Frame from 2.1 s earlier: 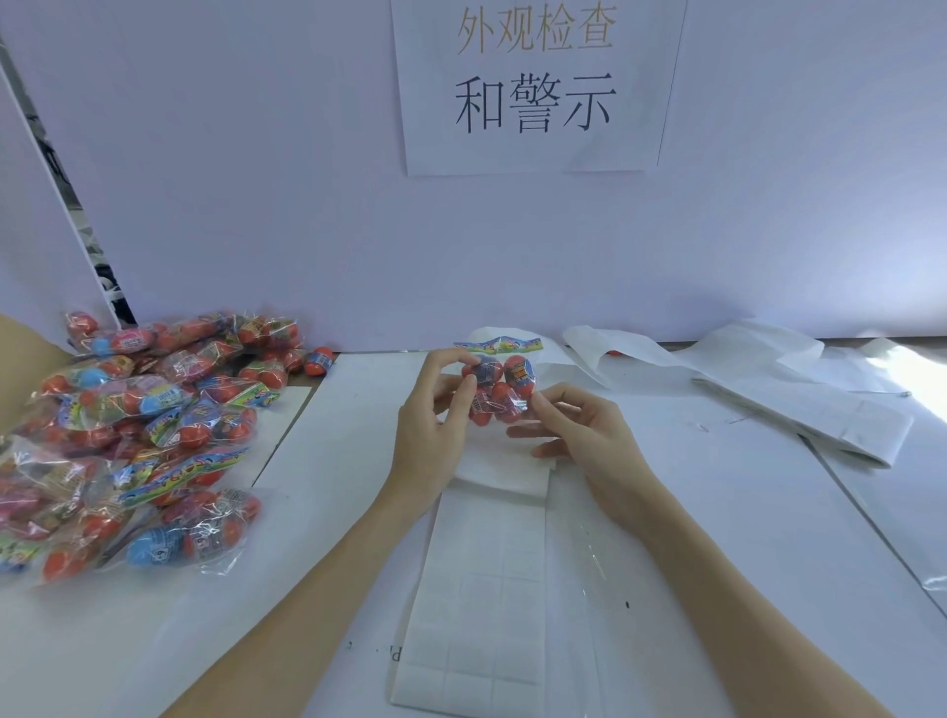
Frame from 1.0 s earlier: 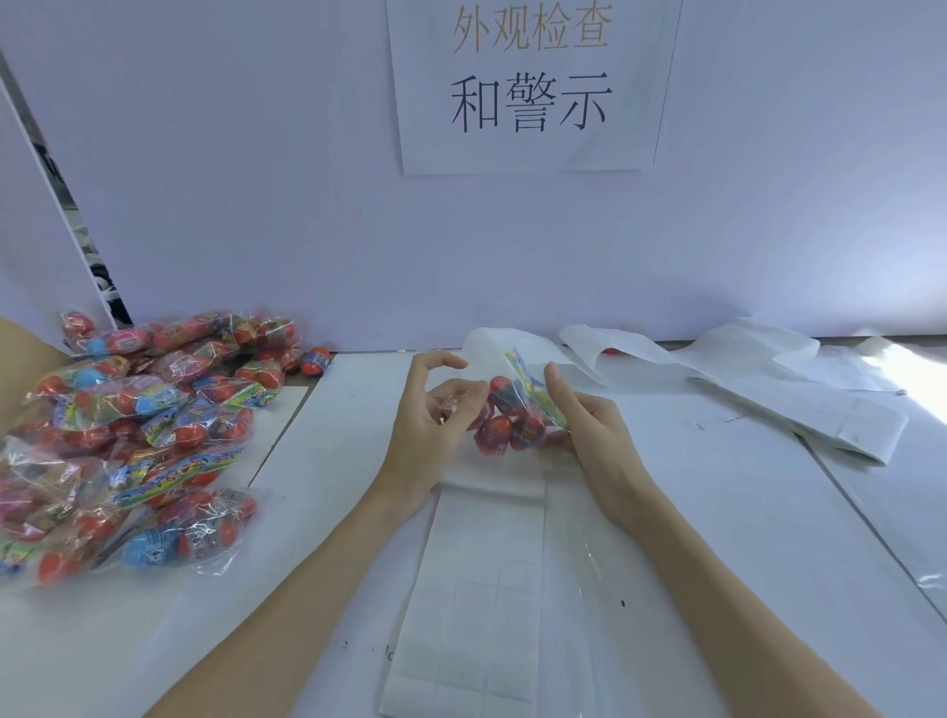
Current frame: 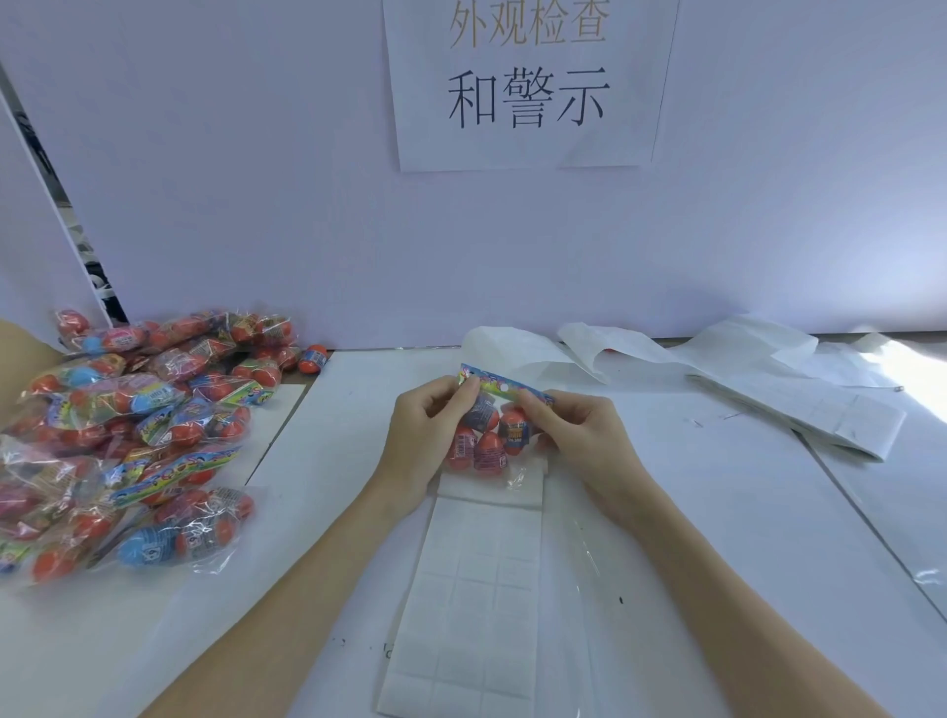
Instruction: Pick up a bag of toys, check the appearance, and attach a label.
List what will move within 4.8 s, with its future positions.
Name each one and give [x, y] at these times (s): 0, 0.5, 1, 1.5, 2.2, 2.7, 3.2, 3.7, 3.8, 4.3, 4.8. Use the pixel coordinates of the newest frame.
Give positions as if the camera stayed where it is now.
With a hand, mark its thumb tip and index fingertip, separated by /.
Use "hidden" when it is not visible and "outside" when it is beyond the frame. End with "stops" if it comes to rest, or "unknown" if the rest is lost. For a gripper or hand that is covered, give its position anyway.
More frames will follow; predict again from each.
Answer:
clear bag of red and blue toy eggs: [491, 426] [435, 388] [443, 369] [446, 375] [458, 374] [467, 378] [466, 377] [431, 356] [426, 345] [480, 392] [483, 389]
white strip of label sheets: [469, 592] [470, 585] [484, 549] [475, 532] [477, 542] [484, 549] [484, 548] [484, 526] stops
left hand: [475, 376]/[485, 403] [387, 365]/[400, 374] [457, 374]/[476, 368] [465, 370]/[462, 409] [483, 398]/[481, 407] [480, 403]/[472, 418] [479, 402]/[471, 417] [433, 366]/[458, 351] [432, 362]/[449, 335] [473, 427]/[501, 368] [489, 396]/[504, 367]
right hand: [522, 390]/[507, 415] [482, 455]/[501, 416] [512, 408]/[511, 425] [514, 411]/[523, 434] [515, 413]/[511, 424] [511, 422]/[514, 415] [511, 423]/[509, 422] [540, 400]/[534, 388] [540, 397]/[531, 378] [546, 389]/[545, 364] [510, 404]/[523, 377]

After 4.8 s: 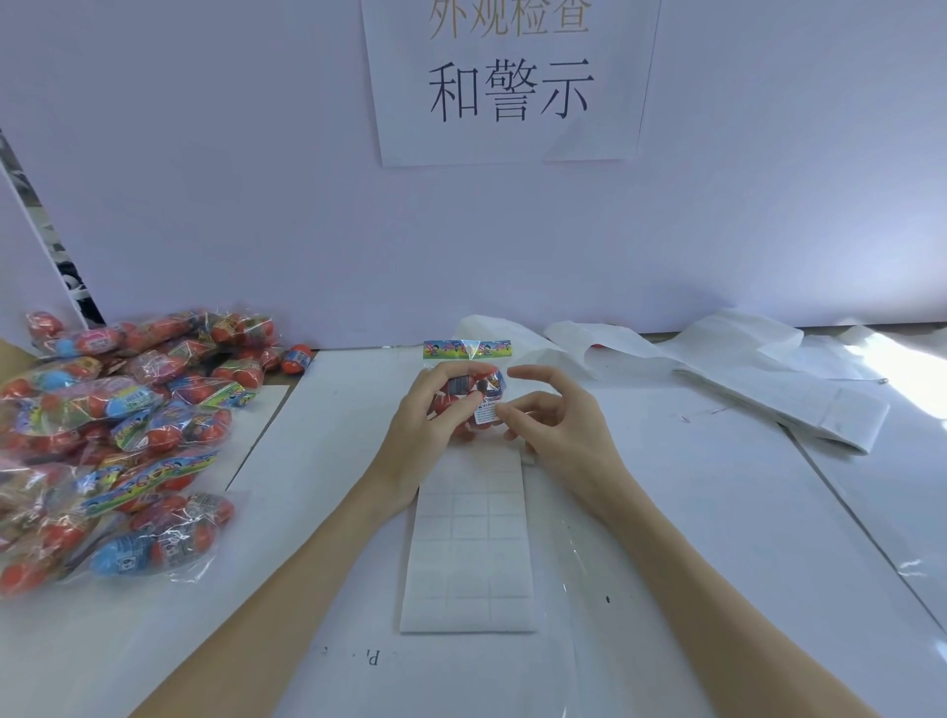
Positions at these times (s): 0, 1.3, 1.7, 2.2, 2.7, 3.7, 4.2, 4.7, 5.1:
clear bag of red and blue toy eggs: [469, 388] [480, 386] [477, 382] [632, 202] hidden hidden hidden hidden hidden
clear bag of red and orange toy eggs: [243, 329] [243, 329] [243, 329] [243, 329] [243, 329] [477, 390] [477, 403] [479, 403] [490, 434]
left hand: [475, 395]/[490, 365] [484, 403]/[496, 366] [480, 395]/[492, 354] [303, 385]/[288, 374] [285, 381]/[256, 390] [436, 358]/[441, 350] [429, 364]/[433, 394] [393, 350]/[404, 400] [467, 383]/[476, 392]
right hand: [496, 403]/[509, 375] [502, 399]/[504, 425] [501, 397]/[499, 421] [651, 277]/[619, 259] [554, 362]/[510, 341] [505, 379]/[502, 389] [532, 357]/[492, 399] [497, 386]/[489, 393] [504, 376]/[482, 412]

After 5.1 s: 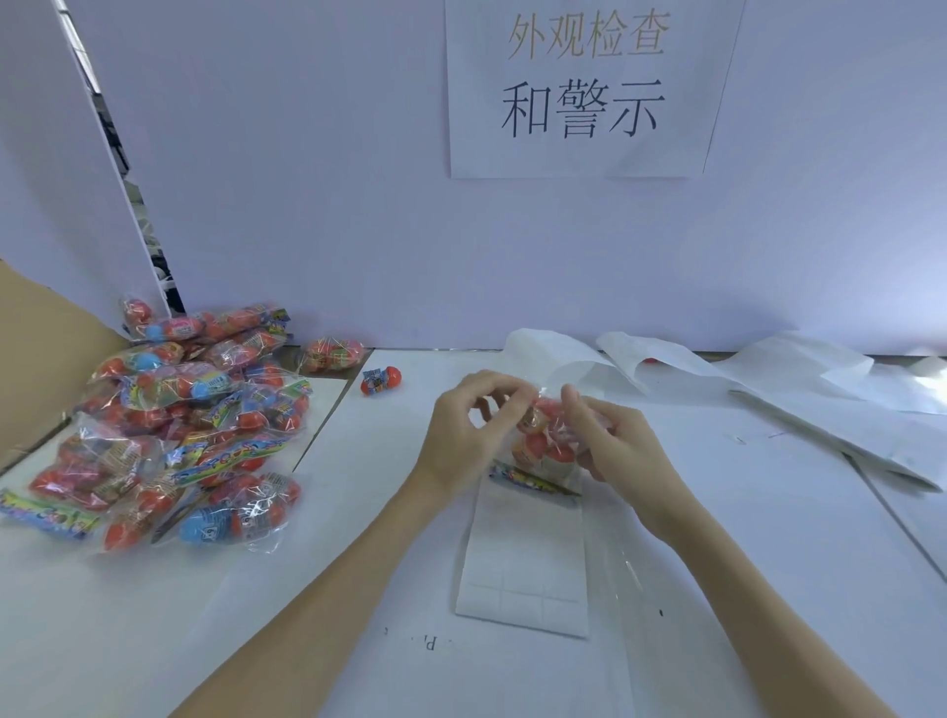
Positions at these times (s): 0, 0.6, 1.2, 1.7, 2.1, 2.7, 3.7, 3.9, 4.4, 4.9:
clear bag of red and orange toy eggs: [542, 441] [525, 445] [547, 423] [549, 428] [523, 412] [529, 442] [516, 417] [523, 412] [549, 416] [554, 385]
left hand: [528, 389]/[534, 398] [512, 383]/[501, 401] [483, 373]/[489, 401] [506, 377]/[504, 374] [469, 371]/[473, 360] [516, 376]/[511, 406] [537, 401]/[521, 368] [520, 396]/[534, 375] [528, 401]/[537, 390] [520, 383]/[518, 387]
right hand: [566, 384]/[539, 418] [568, 390]/[552, 419] [555, 420]/[550, 411] [586, 383]/[551, 392] [563, 405]/[557, 401] [577, 381]/[551, 398] [568, 405]/[540, 393] [568, 385]/[571, 365] [592, 392]/[587, 397] [583, 379]/[579, 381]

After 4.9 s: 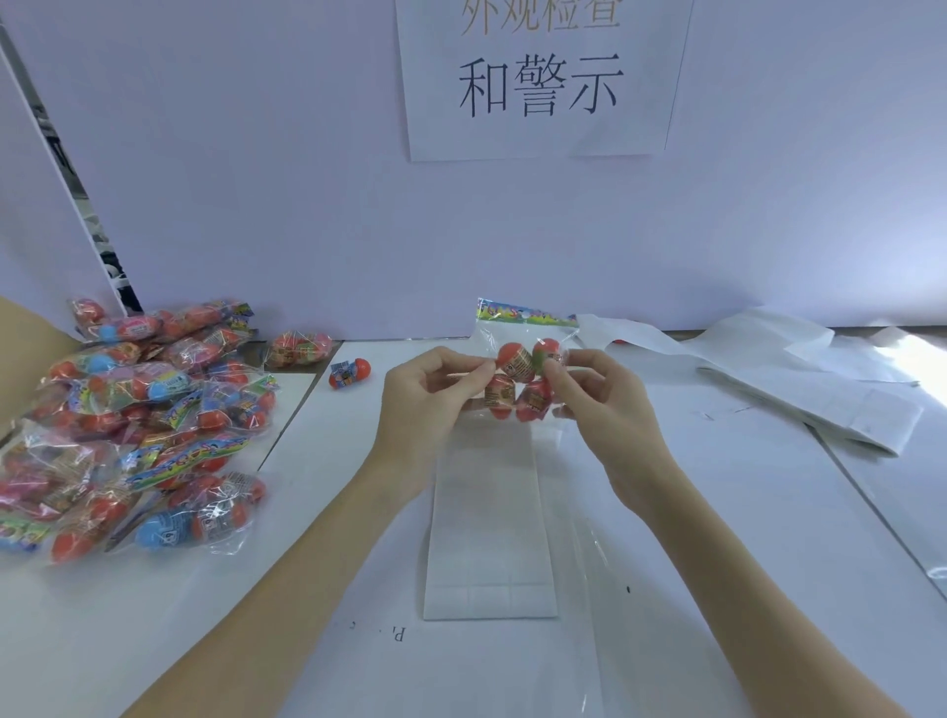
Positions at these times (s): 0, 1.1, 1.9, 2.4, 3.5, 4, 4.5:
clear bag of red and orange toy eggs: [524, 370] [491, 374] [487, 371] [500, 370] [451, 352] [475, 361] [477, 364]
white strip of label sheets: [490, 514] [490, 514] [490, 514] [490, 514] [499, 494] [480, 527] [482, 541]
left hand: [486, 368]/[484, 373] [443, 339]/[460, 344] [469, 371]/[483, 358] [488, 395]/[485, 345] [458, 378]/[458, 403] [482, 384]/[474, 416] [486, 397]/[485, 408]
right hand: [548, 362]/[545, 364] [483, 431]/[491, 448] [538, 393]/[522, 415] [547, 411]/[522, 419] [522, 418]/[518, 386] [527, 408]/[525, 407] [521, 411]/[520, 411]

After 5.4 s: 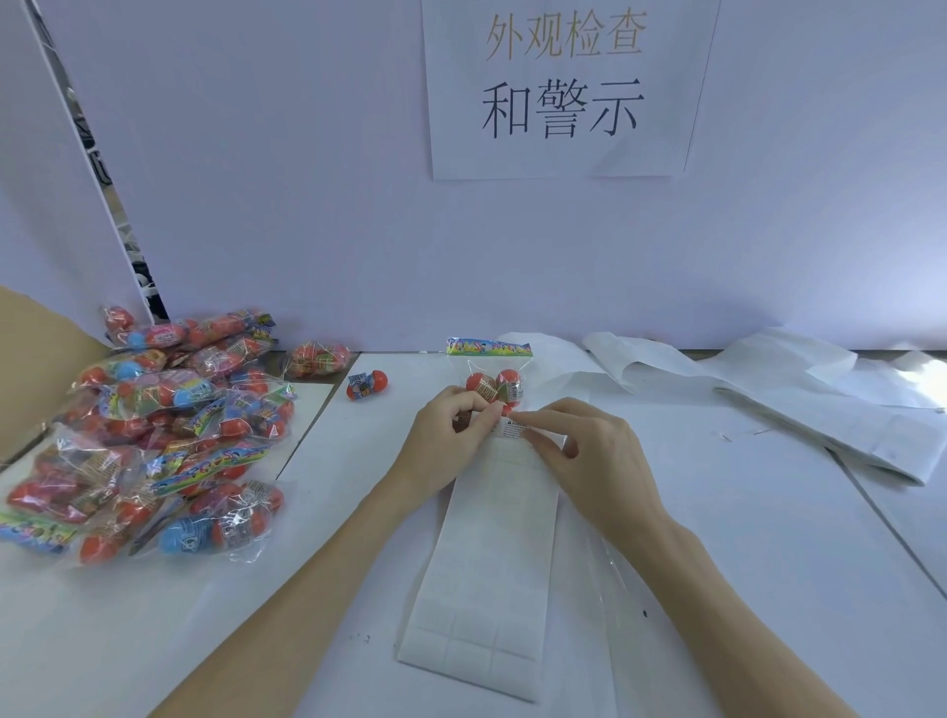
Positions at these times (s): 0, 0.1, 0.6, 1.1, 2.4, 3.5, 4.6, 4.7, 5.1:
clear bag of red and orange toy eggs: [493, 382] [492, 383] [494, 383] [492, 384] [457, 344] [505, 382] [508, 379] stops
left hand: [495, 404]/[496, 426] [494, 404]/[496, 428] [500, 403]/[501, 428] [498, 397]/[494, 428] [485, 376]/[456, 393] [521, 423]/[502, 387] [520, 407]/[503, 384] stops
right hand: [532, 431]/[512, 414] [531, 434]/[514, 418] [527, 435]/[514, 420] [526, 434]/[510, 424] [566, 394]/[551, 376] [542, 408]/[548, 383] [557, 392]/[555, 391] [544, 391]/[541, 395] [545, 408]/[541, 410]

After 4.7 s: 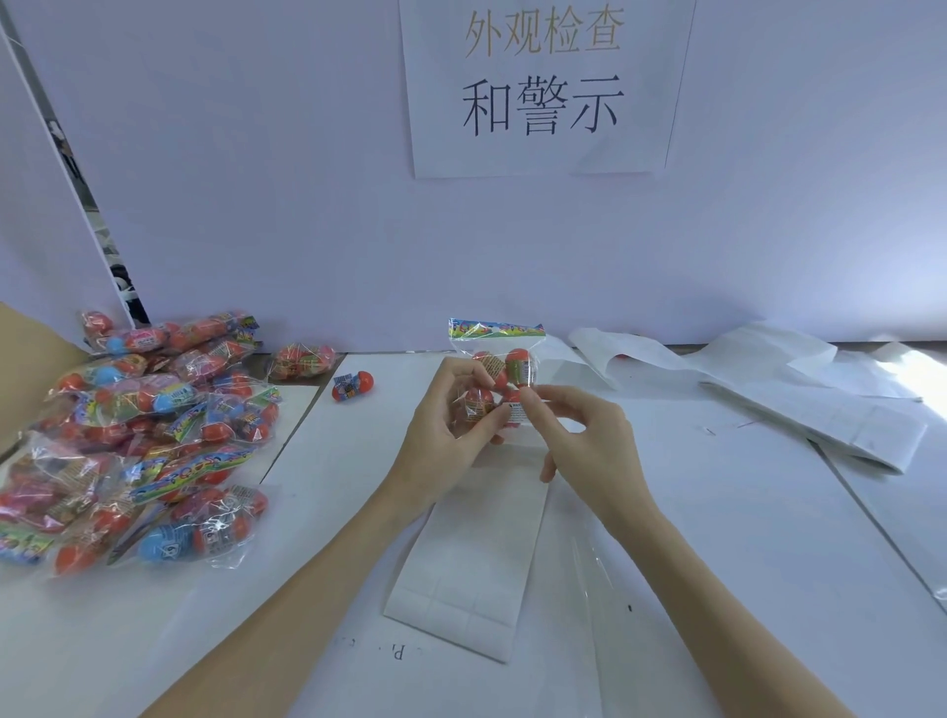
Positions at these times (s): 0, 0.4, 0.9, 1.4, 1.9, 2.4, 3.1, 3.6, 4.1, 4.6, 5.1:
clear bag of red and orange toy eggs: [496, 378] [497, 381] [500, 387] [503, 386] [539, 364] hidden hidden hidden hidden hidden hidden
clear bag of red and blue toy eggs: [237, 419] [237, 419] [237, 419] [237, 419] [237, 419] [237, 419] [308, 362] [502, 397] [507, 414] [507, 433] [490, 415]
left hand: [508, 407]/[490, 384] [510, 402]/[488, 379] [505, 405]/[488, 385] [492, 399]/[508, 375] [474, 378]/[470, 355] [456, 366]/[466, 366] [327, 390]/[315, 353] [520, 434]/[513, 363] [473, 385]/[486, 395] [484, 385]/[484, 417] [464, 369]/[473, 402]
right hand: [527, 389]/[526, 393] [529, 405]/[525, 407] [529, 404]/[527, 419] [526, 400]/[525, 404] [563, 365]/[551, 378] [581, 377]/[555, 338] [547, 410]/[512, 388] [541, 380]/[513, 395] [534, 386]/[536, 387] [560, 371]/[523, 400] [533, 390]/[524, 391]

